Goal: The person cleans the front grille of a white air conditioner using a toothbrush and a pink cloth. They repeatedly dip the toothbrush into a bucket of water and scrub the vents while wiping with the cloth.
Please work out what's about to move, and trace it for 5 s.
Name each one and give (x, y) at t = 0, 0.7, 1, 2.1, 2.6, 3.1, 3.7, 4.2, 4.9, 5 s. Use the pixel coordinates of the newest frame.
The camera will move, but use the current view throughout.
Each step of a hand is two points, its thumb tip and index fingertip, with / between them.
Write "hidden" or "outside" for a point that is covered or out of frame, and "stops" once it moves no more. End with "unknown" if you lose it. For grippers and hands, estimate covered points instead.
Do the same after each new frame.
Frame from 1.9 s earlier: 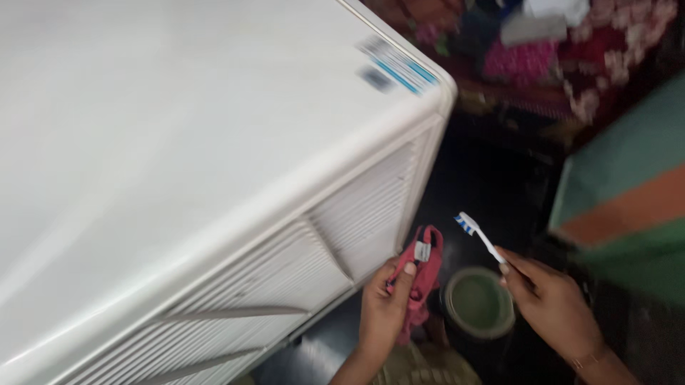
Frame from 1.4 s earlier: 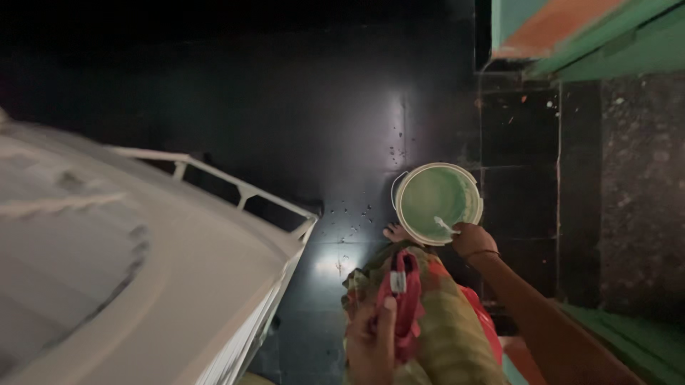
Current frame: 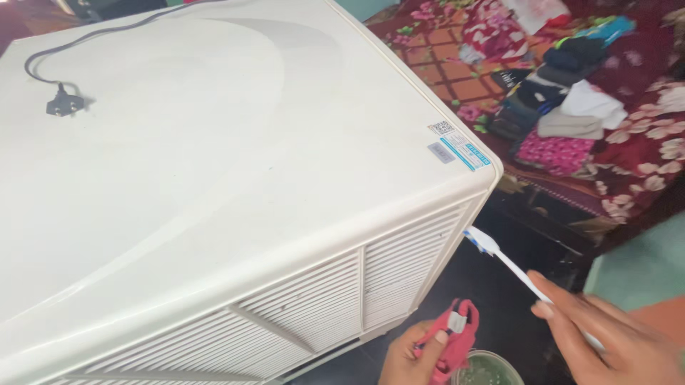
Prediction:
white and blue toothbrush: (521, 276) (500, 242) (499, 250) (513, 258) (497, 254) (503, 247) (500, 253) (534, 275) (505, 246) (513, 253)
pink cloth: (454, 338) (460, 357) (453, 366) (453, 364) (459, 368) (456, 365) (453, 362) (459, 361) (463, 355) (464, 358)
left hand: (443, 338)/(452, 325) (447, 344)/(458, 336) (446, 352)/(456, 343) (447, 350)/(458, 338) (451, 352)/(461, 342) (447, 349)/(457, 339) (443, 346)/(456, 336) (449, 346)/(460, 335) (453, 341)/(464, 332) (452, 339)/(461, 329)
right hand: (559, 323)/(550, 284) (519, 276)/(509, 235) (526, 282)/(514, 247) (547, 310)/(536, 267) (522, 297)/(516, 257) (552, 307)/(525, 247) (545, 299)/(522, 247) (566, 324)/(557, 280) (531, 291)/(525, 250) (528, 289)/(519, 246)

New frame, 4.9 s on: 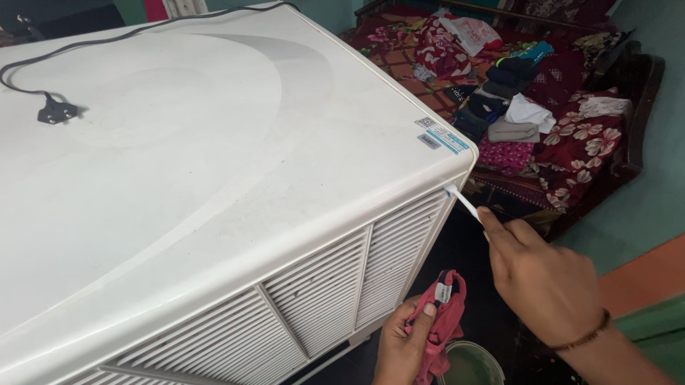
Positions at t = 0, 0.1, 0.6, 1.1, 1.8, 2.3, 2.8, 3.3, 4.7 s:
white and blue toothbrush: (473, 212) (480, 216) (466, 203) (455, 201) (462, 212) (462, 221) (444, 196) (472, 223) (440, 236)
pink cloth: (441, 319) (442, 321) (441, 317) (443, 322) (442, 320) (439, 323) (432, 323) (432, 320) (417, 332)
left hand: (432, 307)/(440, 300) (431, 305)/(438, 297) (431, 307)/(439, 298) (434, 307)/(443, 299) (432, 307)/(441, 299) (430, 310)/(437, 301) (422, 309)/(429, 301) (423, 308)/(430, 300) (404, 325)/(409, 318)
right hand: (497, 248)/(490, 214) (495, 245)/(485, 209) (493, 237)/(478, 200) (484, 236)/(472, 202) (483, 248)/(476, 216) (480, 253)/(476, 223) (471, 227)/(462, 195) (493, 261)/(491, 232) (448, 272)/(443, 243)

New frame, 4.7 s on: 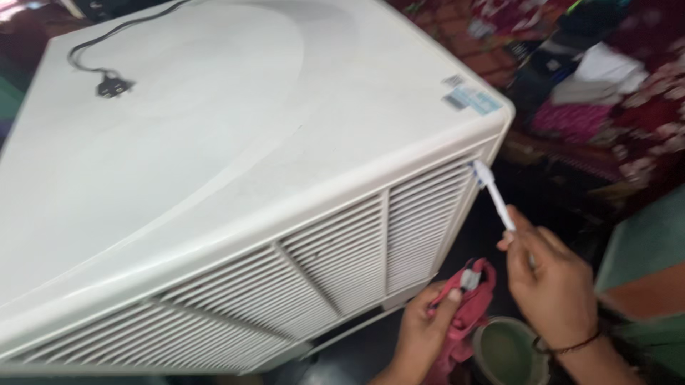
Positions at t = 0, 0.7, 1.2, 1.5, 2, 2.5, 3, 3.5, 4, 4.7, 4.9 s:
white and blue toothbrush: (501, 207) (491, 311) (503, 372) outside (530, 363) (530, 321) (406, 315) (406, 296) (418, 288) (414, 287) (453, 268)
pink cloth: (467, 308) (453, 340) (481, 379) (483, 384) (533, 371) (481, 342) (422, 368) (415, 361) (422, 358) (419, 363) (416, 341)
left hand: (453, 300)/(460, 293) (443, 319)/(441, 333) (471, 365)/(460, 380) (474, 374)/(475, 379) (526, 362)/(525, 360) (475, 331)/(475, 327) (411, 346)/(415, 341) (406, 338)/(408, 336) (418, 332)/(423, 330) (417, 329)/(422, 329) (406, 323)/(412, 320)
right hand: (508, 247)/(504, 215) (499, 337)/(498, 321) (507, 381)/(505, 378) outside (542, 382)/outside (525, 350)/(518, 333) (428, 338)/(414, 320) (420, 316)/(409, 296) (432, 309)/(422, 282) (440, 311)/(433, 279) (460, 297)/(458, 274)

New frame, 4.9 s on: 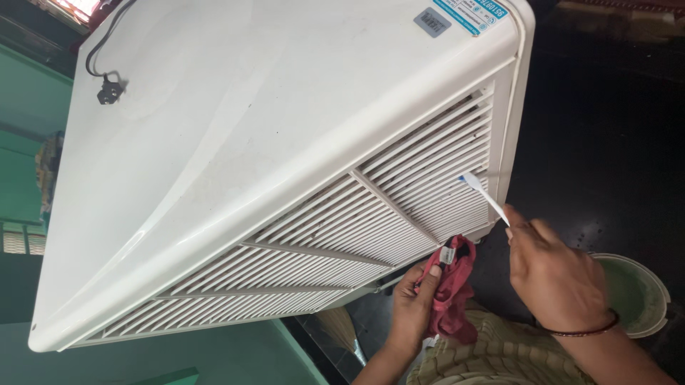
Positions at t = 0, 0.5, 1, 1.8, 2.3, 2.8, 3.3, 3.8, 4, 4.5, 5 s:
white and blue toothbrush: (495, 205) (442, 242) (443, 231) (442, 229) (433, 233) (425, 234) (418, 227) (420, 226) (421, 232) (450, 244) (462, 235)
pink cloth: (451, 289) (458, 294) (454, 290) (454, 285) (447, 278) (444, 274) (457, 236) (462, 230) (460, 234) (450, 270) (454, 276)
left hand: (437, 270)/(447, 265) (446, 271)/(452, 263) (446, 267)/(455, 261) (444, 266)/(452, 260) (439, 258)/(446, 249) (438, 255)/(448, 253) (437, 258)/(445, 257) (435, 259)/(443, 257) (436, 257)/(446, 258) (434, 255)/(443, 251) (435, 257)/(444, 249)
right hand: (503, 242)/(502, 211) (457, 266)/(449, 241) (459, 263)/(451, 230) (458, 267)/(446, 225) (455, 268)/(443, 228) (454, 263)/(441, 233) (439, 259)/(427, 225) (447, 263)/(434, 231) (443, 261)/(432, 230) (474, 280)/(461, 245) (470, 263)/(463, 236)

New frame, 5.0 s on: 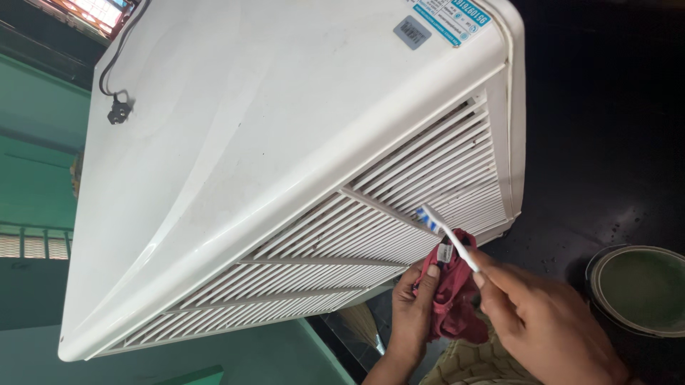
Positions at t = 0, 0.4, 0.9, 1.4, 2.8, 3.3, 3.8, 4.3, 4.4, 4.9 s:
white and blue toothbrush: (460, 248) (465, 255) (455, 244) (448, 246) (459, 245) (509, 224) (526, 234) (489, 244) (522, 221) (455, 254)
pink cloth: (455, 289) (459, 293) (459, 303) (457, 311) (454, 308) (465, 305) (466, 305) (463, 304) (460, 304) (459, 310)
left hand: (434, 269)/(444, 260) (442, 272)/(452, 266) (448, 276)/(458, 269) (452, 279)/(462, 275) (443, 280)/(452, 274) (452, 286)/(461, 283) (454, 281)/(465, 281) (450, 283)/(461, 279) stops
right hand: (468, 280)/(462, 248) (485, 290)/(478, 258) (469, 276)/(464, 252) (471, 278)/(466, 247) (467, 270)/(463, 243) (509, 257)/(510, 230) (531, 263)/(528, 241) (506, 264)/(504, 248) (519, 258)/(517, 240) (475, 271)/(475, 265)

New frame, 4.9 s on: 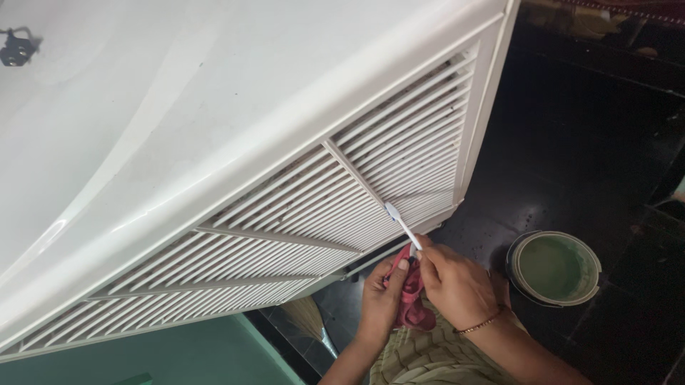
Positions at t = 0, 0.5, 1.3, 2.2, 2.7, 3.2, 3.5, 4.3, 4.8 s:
white and blue toothbrush: (411, 235) (416, 234) (538, 294) (583, 285) (508, 240) (470, 201) (469, 202) (460, 194) (457, 195)
pink cloth: (412, 290) (417, 290) (490, 294) (526, 296) (456, 285) (402, 289) (405, 287) (410, 285) (410, 281)
left hand: (403, 264)/(412, 259) (409, 266)/(418, 260) (485, 280)/(477, 290) (518, 287)/(519, 288) (453, 265)/(462, 262) (391, 271)/(403, 267) (395, 268)/(407, 266) (399, 263)/(410, 257) (400, 263)/(408, 256)
right hand: (429, 251)/(429, 245) (435, 255)/(431, 241) (541, 304)/(541, 301) (588, 297)/(592, 292) (519, 265)/(522, 238) (479, 220)/(472, 200) (474, 223)/(471, 209) (468, 223)/(469, 199) (472, 226)/(471, 199)

